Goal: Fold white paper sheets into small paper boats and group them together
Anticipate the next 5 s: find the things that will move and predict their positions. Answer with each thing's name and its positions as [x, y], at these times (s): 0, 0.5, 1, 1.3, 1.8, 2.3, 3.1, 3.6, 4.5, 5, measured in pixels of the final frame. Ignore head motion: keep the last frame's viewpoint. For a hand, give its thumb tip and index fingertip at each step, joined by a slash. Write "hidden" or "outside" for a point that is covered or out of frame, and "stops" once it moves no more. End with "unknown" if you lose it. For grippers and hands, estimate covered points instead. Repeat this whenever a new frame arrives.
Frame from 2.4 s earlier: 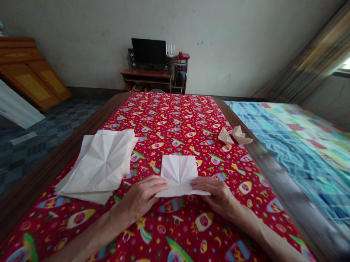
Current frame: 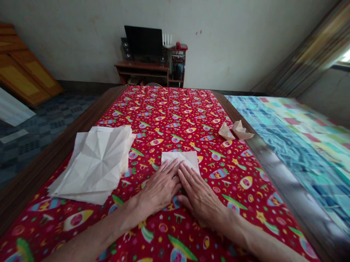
white paper sheet: [180, 162] [180, 165] [180, 164] [181, 164] [181, 162] [174, 168] [179, 178] [180, 169] stops
left hand: [181, 185]/[188, 173] [166, 193]/[176, 180] [180, 175]/[181, 159] [171, 171]/[171, 155] [165, 164]/[170, 156] [161, 172]/[168, 156] [170, 189]/[171, 187] [169, 172]/[165, 177] [174, 173]/[179, 159] unknown
right hand: [180, 195]/[178, 173] [196, 199]/[193, 177] [184, 174]/[183, 157] [192, 170]/[193, 157] [179, 180]/[172, 175] [182, 180]/[173, 175] [197, 188]/[190, 190] [191, 176]/[199, 187] [191, 171]/[196, 181] [191, 172]/[197, 181]

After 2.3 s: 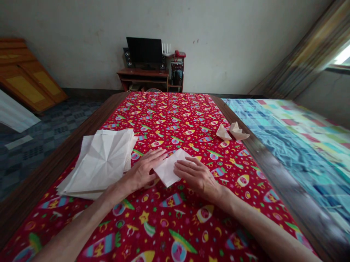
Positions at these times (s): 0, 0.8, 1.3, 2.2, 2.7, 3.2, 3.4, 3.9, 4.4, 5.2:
white paper sheet: [174, 167] [179, 177] [180, 169] stops
left hand: [162, 172]/[168, 156] [171, 186]/[172, 186] [169, 171]/[166, 176] [174, 172]/[178, 159] unknown
right hand: [182, 178]/[173, 173] [196, 186]/[190, 188] [190, 175]/[198, 185] [190, 170]/[196, 180] [190, 171]/[196, 181] [190, 169]/[195, 180] [194, 173]/[196, 178] [189, 206]/[185, 182] [183, 187]/[184, 168] [195, 175]/[195, 174]

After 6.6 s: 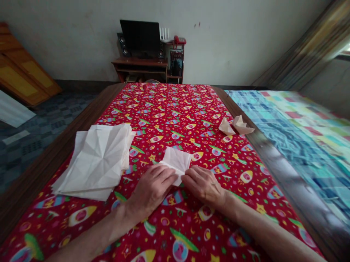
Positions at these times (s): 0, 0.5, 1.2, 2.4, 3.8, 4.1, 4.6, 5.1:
left hand: [172, 182]/[179, 176] [171, 183]/[178, 182] [175, 178]/[176, 179] [172, 174]/[167, 180] [167, 189]/[180, 177] [158, 195]/[175, 181] [157, 195]/[171, 185] [167, 184]/[175, 178]
right hand: [185, 180]/[185, 183] [194, 182]/[186, 178] [195, 182]/[188, 180] [190, 184]/[184, 179] [188, 182]/[184, 179] [188, 182]/[184, 179] [188, 182]/[184, 180] [187, 159]/[184, 151]

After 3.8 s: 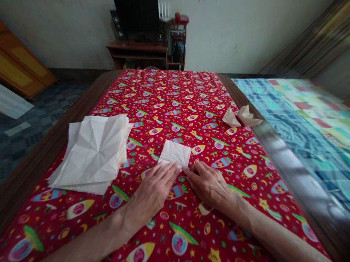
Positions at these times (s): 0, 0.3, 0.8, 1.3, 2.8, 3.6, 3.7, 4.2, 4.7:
white paper sheet: [174, 158] [174, 159] [173, 159] [175, 156] [181, 155] stops
left hand: [167, 183]/[181, 171] [157, 189]/[175, 175] [156, 189]/[171, 179] [166, 178]/[175, 172] [167, 173]/[180, 164] [169, 175]/[182, 166] stops
right hand: [188, 176]/[185, 173] [188, 177]/[185, 173] [188, 177]/[185, 174] [188, 152]/[185, 144] [190, 161]/[193, 167] [187, 158]/[194, 163] [187, 158]/[193, 163] [187, 157]/[192, 161] [184, 188]/[180, 165]

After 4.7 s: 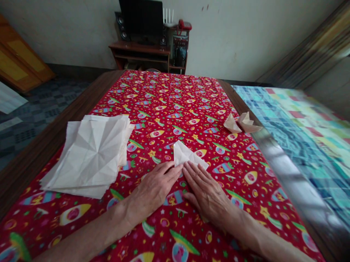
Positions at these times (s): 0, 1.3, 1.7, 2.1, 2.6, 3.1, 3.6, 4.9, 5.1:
white paper sheet: [185, 157] [188, 160] [187, 160] [187, 160] [184, 164] [179, 169] stops
left hand: [170, 180]/[184, 171] [182, 162]/[188, 145] [182, 162]/[190, 143] [181, 158]/[184, 145] [177, 158]/[177, 154] [171, 162]/[171, 161] [166, 169]/[169, 168] [164, 188]/[173, 171] [157, 185]/[167, 172]
right hand: [185, 194]/[182, 170] [199, 168]/[204, 165] [201, 166]/[204, 162] [202, 167]/[203, 165] [198, 167]/[196, 156] [191, 164]/[193, 167] [197, 169]/[193, 170] [201, 192]/[194, 171] [204, 186]/[194, 172]

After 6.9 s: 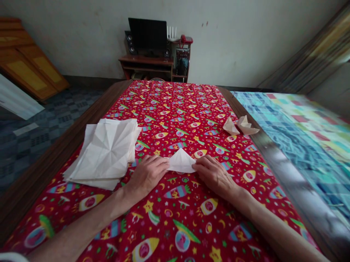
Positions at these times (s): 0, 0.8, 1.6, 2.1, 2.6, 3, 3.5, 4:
white paper sheet: [181, 162] [180, 158] [180, 157] [180, 156] [181, 158] [178, 158] [177, 157] [173, 151]
left hand: [167, 168]/[170, 167] [166, 158]/[163, 162] [181, 175]/[192, 166] [187, 182]/[191, 166] [169, 180]/[176, 165] [164, 166]/[169, 160] [165, 160]/[170, 152] [179, 156]/[180, 154]
right hand: [196, 170]/[192, 169] [195, 161]/[200, 167] [196, 161]/[200, 165] [195, 171]/[186, 161] [198, 183]/[190, 167] [186, 169]/[184, 165] [185, 163]/[186, 165] [183, 158]/[184, 162]

